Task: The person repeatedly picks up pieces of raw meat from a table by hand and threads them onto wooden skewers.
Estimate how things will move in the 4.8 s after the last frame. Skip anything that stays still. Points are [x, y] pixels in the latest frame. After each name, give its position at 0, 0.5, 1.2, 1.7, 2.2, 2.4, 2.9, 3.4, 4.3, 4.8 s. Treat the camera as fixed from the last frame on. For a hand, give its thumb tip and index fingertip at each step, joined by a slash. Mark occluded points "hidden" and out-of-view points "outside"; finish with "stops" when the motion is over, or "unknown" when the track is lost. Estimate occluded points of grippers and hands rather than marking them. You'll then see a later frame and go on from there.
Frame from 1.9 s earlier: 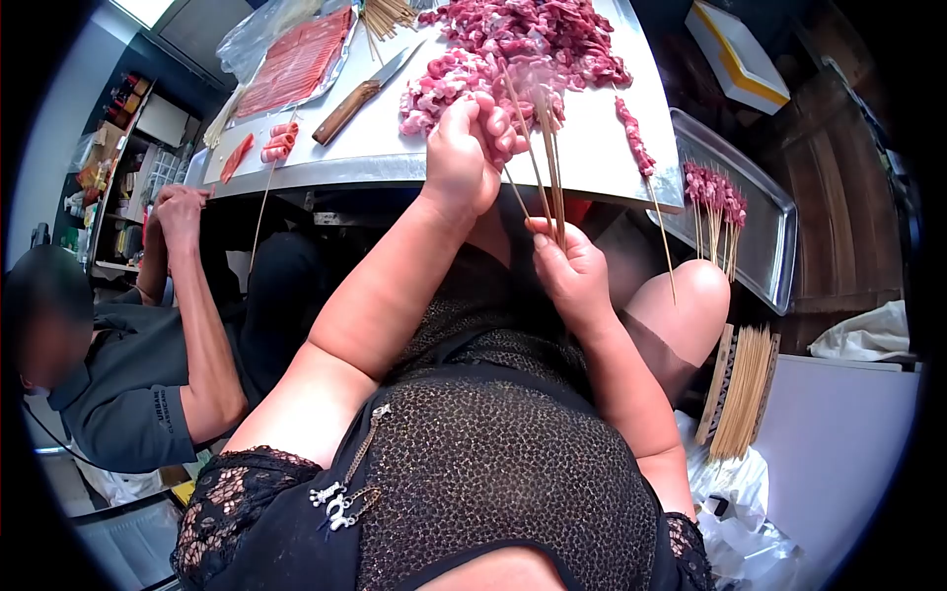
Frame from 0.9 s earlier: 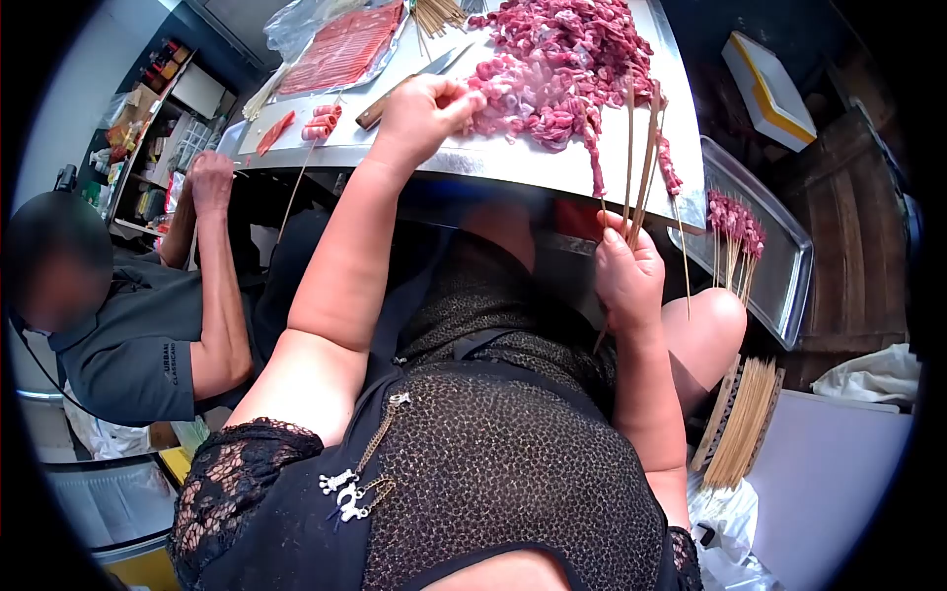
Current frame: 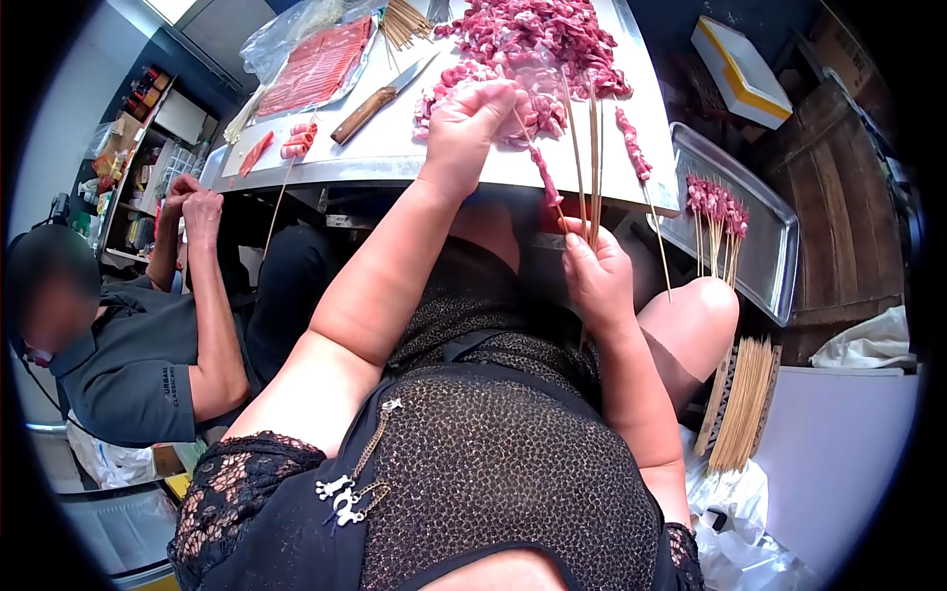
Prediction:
bunch of bare wooden skewers: [590, 185] [590, 187] [595, 193] [592, 197] [629, 185] [622, 177] [609, 183] [596, 193] stops
wooden skewer with meat: [546, 177] [550, 178] [548, 191] [548, 190] [590, 162] [582, 158] [565, 166] [553, 185] stops
piece of raw meat: [509, 100] [542, 144] [510, 122] [516, 131] [586, 134] hidden hidden hidden hidden hidden
piece of raw meat: hidden hidden hidden hidden hidden hidden [497, 74] [503, 83] [523, 104] [530, 116]
left hand: [507, 94]/[517, 90] [543, 134]/[560, 144] [500, 93]/[519, 97] [503, 107]/[528, 108] [519, 87]/[517, 74] [533, 75]/[529, 67] [499, 72]/[511, 80] [509, 86]/[519, 87] [509, 99]/[526, 102] [529, 112]/[543, 115]
right hand: [570, 238]/[560, 225] [563, 225]/[554, 212] [575, 251]/[563, 237] [570, 248]/[561, 232] [599, 223]/[592, 207] [591, 220]/[585, 204] [582, 229]/[574, 214] [575, 240]/[568, 226] stops

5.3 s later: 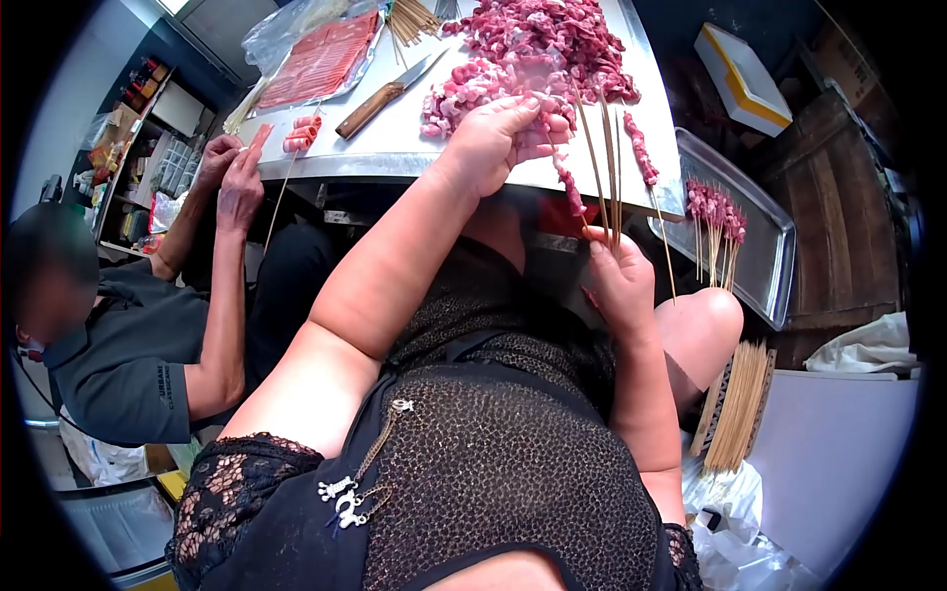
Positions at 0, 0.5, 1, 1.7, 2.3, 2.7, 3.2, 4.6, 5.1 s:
bunch of bare wooden skewers: [611, 192] [620, 188] [585, 193] [688, 137] [641, 168] [597, 174] [612, 183] [614, 185] [630, 181]
wooden skewer with meat: [568, 180] [574, 172] [553, 178] [634, 138] [659, 162] stops
wooden skewer with meat: hidden hidden hidden hidden hidden [567, 166] [563, 174] [566, 186] [582, 171]
piece of raw meat: [543, 108] [564, 126] hidden hidden hidden hidden hidden hidden hidden
piece of raw meat: hidden hidden hidden hidden [533, 122] [511, 87] [516, 86] hidden hidden
left hand: [530, 102]/[550, 108] [553, 121]/[572, 127] [556, 126]/[577, 130] [508, 62]/[536, 67] [538, 123]/[513, 125] [500, 77]/[513, 80] [513, 82]/[520, 79] [530, 110]/[531, 99] [526, 93]/[519, 105]
right hand: [593, 244]/[586, 230] [597, 235]/[585, 222] [569, 244]/[562, 229] [668, 206]/[660, 195] [620, 196]/[598, 204] [588, 224]/[576, 227] [591, 232]/[587, 222] [589, 234]/[585, 224] [601, 229]/[600, 217]

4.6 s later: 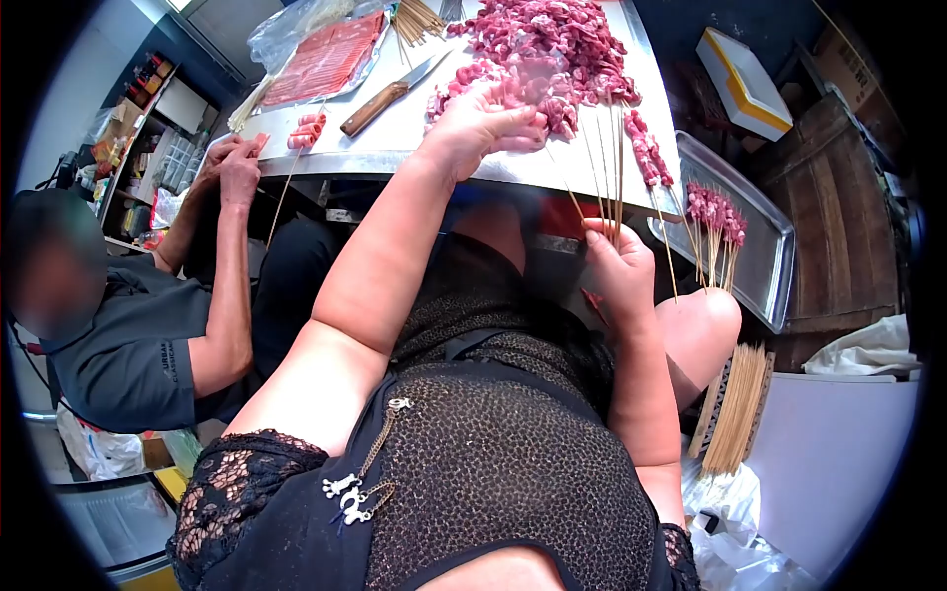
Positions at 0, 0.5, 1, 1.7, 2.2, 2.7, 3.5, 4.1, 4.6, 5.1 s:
wooden skewer with meat: [567, 185] [583, 171] [567, 172] [569, 180] [578, 172] [582, 166] [566, 181] stops
piece of dark red meat: hidden [527, 89] [532, 99] [542, 114] [580, 175] [582, 166] [569, 187] [569, 193] stops
piece of pale fatty meat: hidden hidden hidden hidden hidden hidden [516, 87] [514, 86] [525, 108] [533, 119]
left hand: [533, 109]/[533, 99] [529, 93]/[522, 105] [528, 87]/[543, 94] [534, 102]/[557, 110] [582, 188]/[591, 192] [506, 117]/[498, 111] [508, 83]/[519, 78] [504, 79]/[505, 68] [513, 90]/[519, 83] [516, 96]/[520, 87]
right hand: [590, 232]/[586, 222] [601, 227]/[600, 216] [593, 229]/[590, 217] [589, 237]/[585, 226] [593, 225]/[589, 213] [595, 208]/[589, 199] [584, 227]/[579, 218] [586, 234]/[582, 224] stops

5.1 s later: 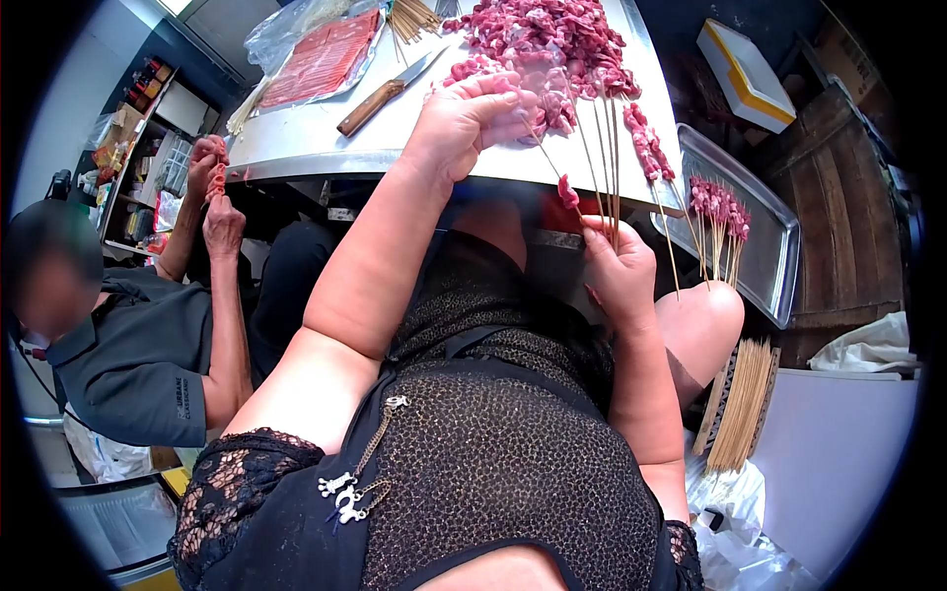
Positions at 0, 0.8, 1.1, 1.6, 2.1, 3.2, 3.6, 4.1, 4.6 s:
bunch of bare wooden skewers: [610, 185] [594, 184] [589, 184] [592, 177] [585, 184] [603, 183] [600, 188] [605, 186] [605, 171]
wooden skewer with meat: [562, 182] [555, 184] [553, 187] [549, 183] [539, 185] [557, 181] [554, 184] [553, 183] [556, 172]
piece of dark red meat: [568, 194] [564, 196] [562, 198] [560, 199] [544, 201] [562, 192] [555, 194] [555, 194] [560, 185]
piece of pale fatty meat: [528, 115] [553, 184] [550, 187] [552, 190] hidden hidden hidden hidden hidden
piece of pale fatty meat: hidden hidden [496, 109] [503, 112] [507, 108] [518, 99] [525, 106] [523, 106] [524, 92]
left hand: [510, 92]/[514, 82] [501, 100]/[519, 107] [479, 88]/[511, 96] [491, 97]/[520, 103] [492, 96]/[521, 102] [505, 86]/[527, 87] [510, 98]/[535, 93] [525, 115]/[532, 124] [507, 78]/[531, 74]
right hand: [588, 232]/[584, 220] [586, 231]/[588, 218] [583, 233]/[585, 222] [578, 235]/[577, 223] [559, 235]/[554, 225] [575, 230]/[573, 217] [567, 230]/[564, 218] [569, 229]/[561, 215] [572, 217]/[567, 202]

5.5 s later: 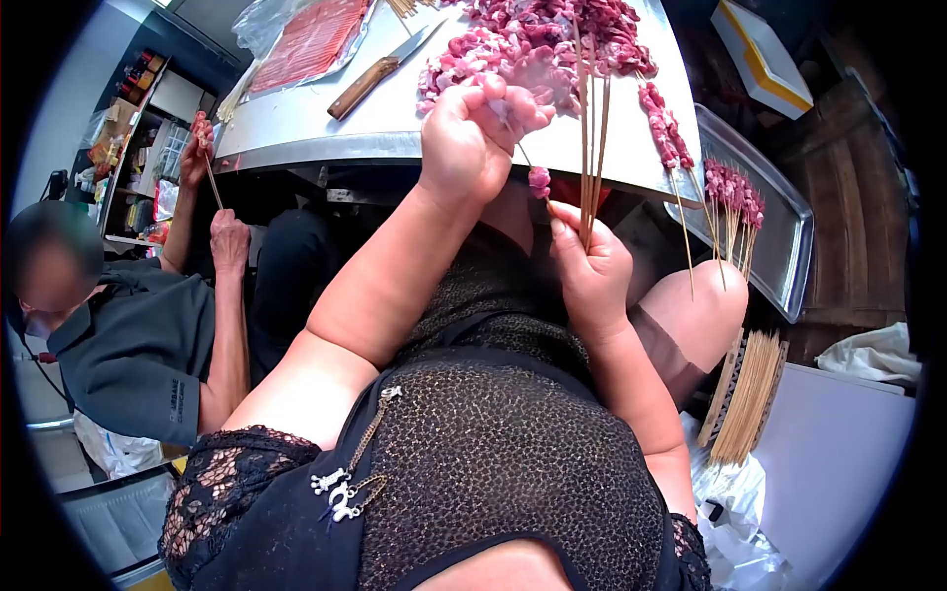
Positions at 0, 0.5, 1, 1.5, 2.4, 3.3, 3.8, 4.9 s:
bunch of bare wooden skewers: [592, 170] [671, 147] [671, 152] [651, 157] [638, 160] [631, 165] [627, 165] [622, 168]
wooden skewer with meat: [536, 174] [616, 127] [617, 139] [597, 148] [594, 151] [579, 161] [578, 169] [572, 160]
piece of dark red meat: [540, 189] [620, 145] [622, 158] [602, 166] [599, 169] [588, 183] [590, 190] [579, 183]
piece of pale fatty meat: [499, 106] [611, 106] [614, 123] hidden hidden hidden hidden hidden
piece of raw meat: hidden hidden [533, 101] [506, 44] [497, 55] [526, 61] [526, 79] [529, 67]
left hand: [478, 88]/[496, 89] [559, 76]/[575, 82] [518, 115]/[506, 109] [511, 40]/[514, 40] [503, 67]/[499, 27] [523, 56]/[513, 29] [530, 78]/[528, 45] [524, 57]/[542, 60]
right hand: [558, 227]/[552, 210] [627, 184]/[620, 169] [629, 195]/[623, 180] [615, 205]/[607, 188] [611, 203]/[605, 190] [603, 218]/[598, 202] [608, 224]/[600, 211] [593, 217]/[590, 203]

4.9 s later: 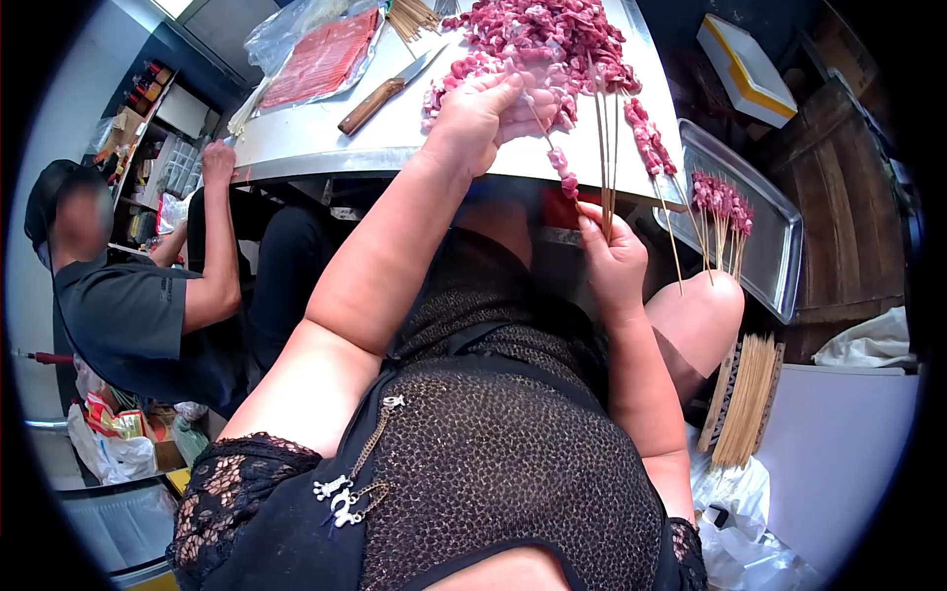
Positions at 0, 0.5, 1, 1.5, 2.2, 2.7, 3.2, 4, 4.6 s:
bunch of bare wooden skewers: [608, 174] [609, 174] [609, 172] [591, 170] [625, 175] [615, 181] [703, 117] [596, 164] [613, 177]
wooden skewer with meat: [562, 168] [562, 166] [554, 149] [549, 163] [574, 161] [560, 149] [665, 107] [663, 154] [663, 154]
piece of raw meat: [522, 86] [542, 117] [534, 103] hidden hidden hidden hidden hidden hidden
left hand: [518, 77]/[534, 79] [532, 94]/[553, 99] [519, 84]/[542, 90] [538, 90]/[561, 104] [570, 134]/[589, 145] [536, 94]/[562, 102] [466, 52]/[488, 52] [498, 91]/[517, 91] [495, 78]/[518, 81]
right hand: [583, 220]/[580, 207] [581, 221]/[576, 207] [581, 219]/[578, 204] [569, 225]/[565, 211] [591, 218]/[583, 203] [588, 222]/[574, 214] [704, 190]/[699, 172] [587, 204]/[574, 213] [593, 225]/[588, 212]

